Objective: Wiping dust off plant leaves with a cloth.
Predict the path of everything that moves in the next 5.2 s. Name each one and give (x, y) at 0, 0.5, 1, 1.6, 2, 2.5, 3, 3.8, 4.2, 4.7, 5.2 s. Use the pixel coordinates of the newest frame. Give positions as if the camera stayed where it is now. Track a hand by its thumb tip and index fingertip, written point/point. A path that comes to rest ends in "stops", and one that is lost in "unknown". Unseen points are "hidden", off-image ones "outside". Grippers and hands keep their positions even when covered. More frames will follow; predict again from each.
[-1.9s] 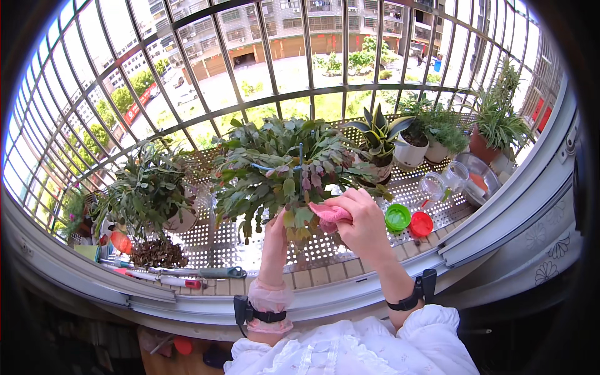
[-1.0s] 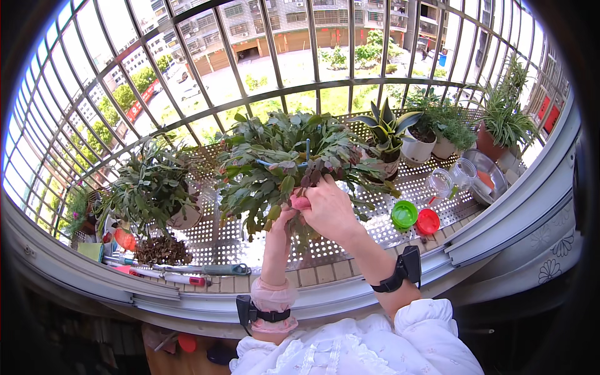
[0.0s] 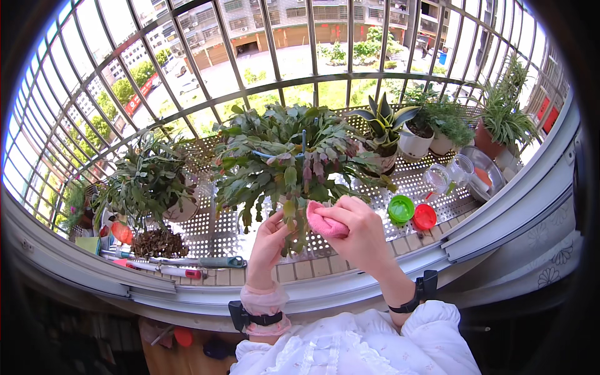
pink cloth: (324, 222) (292, 239) (289, 218) (301, 245) (292, 227) (318, 212) (313, 249) (293, 178) (303, 209) (345, 168) (284, 171)
left hand: (291, 223)/(294, 207) (265, 225)/(284, 211) (260, 215)/(293, 208) (274, 205)/(299, 200) (278, 210)/(296, 202) (279, 213)/(299, 205) (275, 214)/(302, 207) (254, 174)/(299, 156) (256, 169)/(304, 158) (253, 168)/(290, 160) (246, 161)/(293, 153)
right hand: (321, 236)/(318, 220) (300, 249)/(291, 229) (300, 227)/(294, 211) (302, 254)/(302, 245) (300, 234)/(294, 220) (316, 221)/(313, 202) (320, 253)/(311, 237) (295, 190)/(299, 163) (306, 222)/(302, 195) (338, 179)/(333, 151) (287, 183)/(286, 155)

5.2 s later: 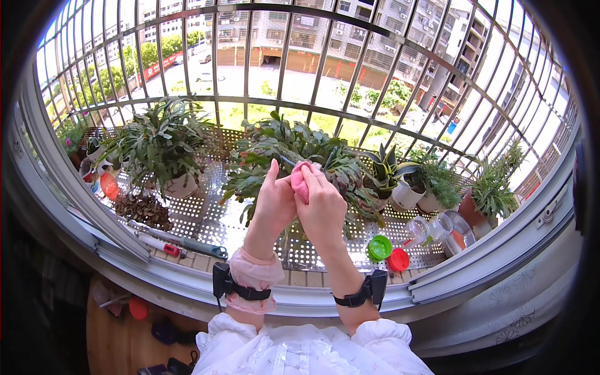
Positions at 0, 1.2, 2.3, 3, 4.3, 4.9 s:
pink cloth: (301, 180) (319, 192) (339, 221) (348, 224) (365, 231) (369, 230)
left hand: (270, 161)/(311, 168) (280, 169)/(324, 174) (338, 228)/(336, 197) (330, 216)/(332, 200) (358, 221)/(357, 209) (321, 203)/(317, 196)
right hand: (300, 191)/(307, 168) (316, 203)/(324, 179) (349, 227)/(346, 202) (358, 212)/(369, 192) (366, 225)/(373, 212) (375, 226)/(376, 208)

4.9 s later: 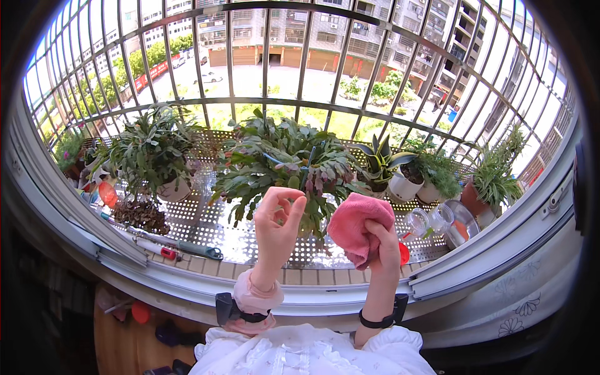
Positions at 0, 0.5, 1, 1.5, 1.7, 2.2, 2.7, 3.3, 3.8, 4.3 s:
pink cloth: (359, 226) (298, 189) (315, 223) (285, 176) (281, 186) (300, 249) (288, 225) (298, 205) (266, 216) (285, 207)
left hand: (305, 201)/(301, 193) (253, 181)/(302, 177) (258, 177)/(300, 175) (241, 168)/(291, 165) (240, 167)/(290, 162) (200, 224)/(208, 217) (268, 222)/(282, 216) (253, 209)/(277, 203) (246, 215)/(273, 206) (252, 221)/(260, 198)
right hand: (365, 222)/(366, 203) (300, 202)/(295, 184) (311, 221)/(316, 205) (290, 185)/(287, 163) (286, 193)/(280, 173) (291, 251)/(297, 231) (287, 217)/(296, 203) (301, 203)/(306, 190) (265, 231)/(267, 209) (288, 215)/(290, 197)

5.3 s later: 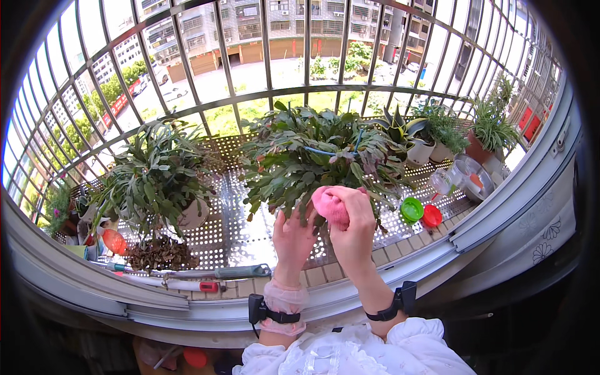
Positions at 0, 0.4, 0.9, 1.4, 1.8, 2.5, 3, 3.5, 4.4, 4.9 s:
pink cloth: (331, 206) (299, 207) (330, 201) (277, 254) (298, 192) (322, 203) (289, 219) (323, 177) (280, 239) (313, 201)
left hand: (278, 210)/(306, 198) (275, 214)/(292, 196) (249, 213)/(283, 194) (252, 221)/(278, 203) (255, 213)/(288, 198) (247, 217)/(284, 200) (248, 220)/(282, 197) (248, 214)/(288, 195) (247, 219)/(286, 202) (249, 217)/(289, 204)
right hand: (336, 212)/(334, 192) (298, 214)/(295, 187) (326, 213)/(325, 186) (289, 256)/(276, 234) (297, 203)/(295, 177) (324, 213)/(323, 189) (286, 228)/(276, 205) (330, 190)/(328, 165) (281, 252)/(269, 232) (316, 213)/(310, 183)

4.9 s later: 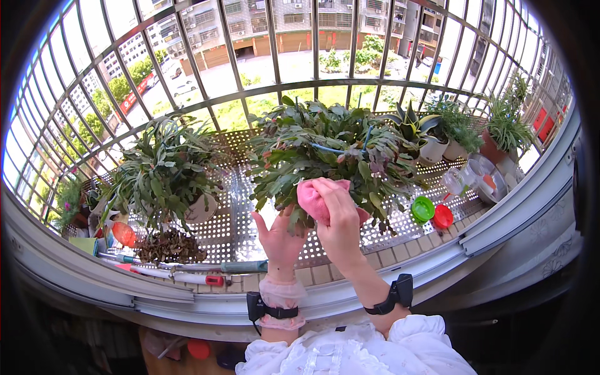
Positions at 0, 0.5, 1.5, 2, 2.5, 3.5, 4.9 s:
pink cloth: (318, 200) (288, 250) (338, 210) (282, 196) (290, 213) (281, 229) (345, 186)
left hand: (255, 214)/(295, 201) (247, 214)/(293, 202) (262, 201)/(280, 189) (255, 188)/(290, 185) (243, 195)/(288, 192) (258, 204)/(282, 191) (293, 204)/(308, 189)
right hand: (321, 212)/(316, 182) (293, 263)/(278, 245) (339, 214)/(341, 195) (281, 207)/(276, 184) (298, 223)/(282, 202) (287, 240)/(271, 223) (349, 192)/(346, 173)

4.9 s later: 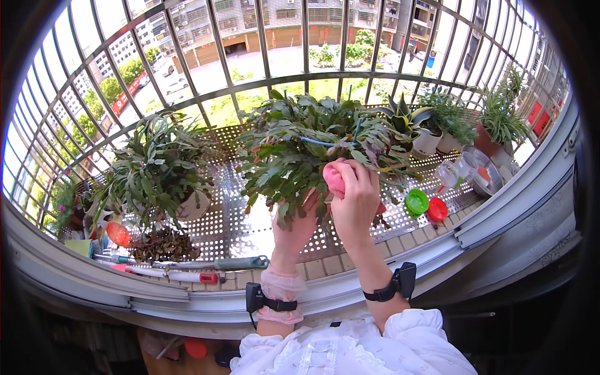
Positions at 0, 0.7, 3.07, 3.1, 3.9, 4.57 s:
pink cloth: (337, 179) (342, 189) (337, 214) (336, 211) (390, 218) (394, 228)
left hand: (284, 199)/(299, 183) (285, 200)/(306, 186) (301, 205)/(327, 206) (302, 204)/(328, 206) (312, 247)/(318, 230) (322, 251)/(318, 237)
right hand: (341, 185)/(337, 166) (345, 191)/(341, 178) (339, 230)/(336, 212) (341, 224)/(340, 206) (402, 221)/(386, 209) (405, 226)/(387, 217)

